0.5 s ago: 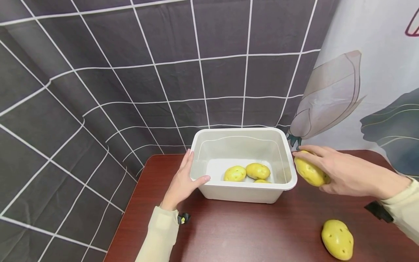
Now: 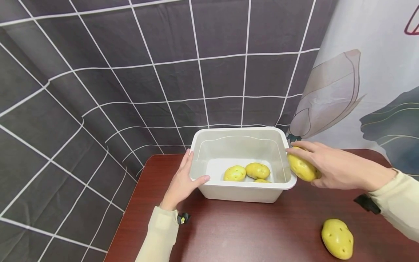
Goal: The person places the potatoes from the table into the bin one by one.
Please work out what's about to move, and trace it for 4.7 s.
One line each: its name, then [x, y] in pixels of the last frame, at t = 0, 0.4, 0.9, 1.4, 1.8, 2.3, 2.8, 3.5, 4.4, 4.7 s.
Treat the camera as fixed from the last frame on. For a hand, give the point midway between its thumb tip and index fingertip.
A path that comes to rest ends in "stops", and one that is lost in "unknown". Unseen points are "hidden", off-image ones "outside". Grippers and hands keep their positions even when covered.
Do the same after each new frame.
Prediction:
yellow potato: [302, 166] [297, 163] [287, 161] [277, 159] [268, 157] [259, 156] [249, 158] [250, 162] [244, 178] [244, 178]
right hand: [303, 166] [297, 162] [286, 160] [277, 157] [269, 156] [261, 155] [249, 156] [251, 161] [259, 156] [265, 157]

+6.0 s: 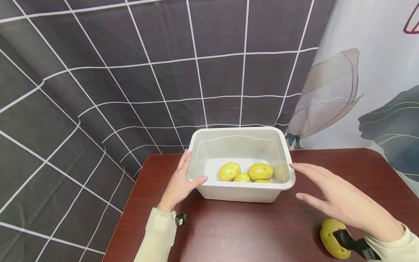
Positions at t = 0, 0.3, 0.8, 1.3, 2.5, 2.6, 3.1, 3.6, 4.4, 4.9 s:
right hand: [296, 182] [308, 195] [328, 215] [334, 229] [332, 232] [332, 231] [330, 233] stops

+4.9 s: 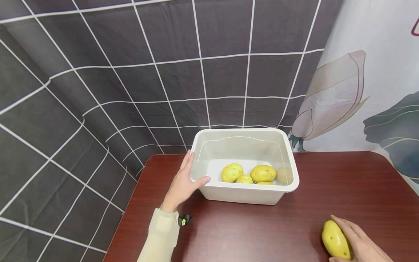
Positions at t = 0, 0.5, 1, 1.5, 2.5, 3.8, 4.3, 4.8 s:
yellow potato: [335, 239] [334, 236] [333, 231] [330, 228] [328, 219] [327, 205] [327, 198] [327, 191]
right hand: [333, 239] [332, 236] [329, 231] [327, 228] [325, 219] [324, 205] [325, 197] [326, 192]

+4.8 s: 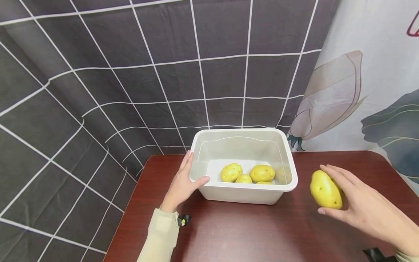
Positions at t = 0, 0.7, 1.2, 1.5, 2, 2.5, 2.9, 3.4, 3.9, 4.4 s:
yellow potato: [325, 190] [320, 183] [316, 179] [313, 176] [306, 171] [299, 165] [294, 160] [287, 153] [280, 147] [271, 145]
right hand: [324, 191] [319, 185] [315, 181] [310, 177] [303, 172] [297, 165] [293, 160] [286, 153] [279, 146] [269, 145]

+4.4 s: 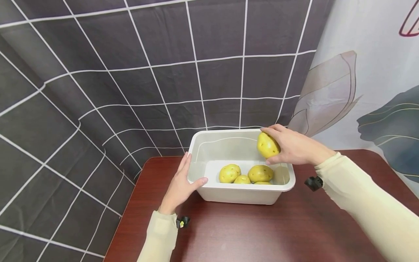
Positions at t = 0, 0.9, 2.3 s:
yellow potato: [268, 146] [254, 143] [246, 165]
right hand: [267, 145] [254, 143] [263, 142]

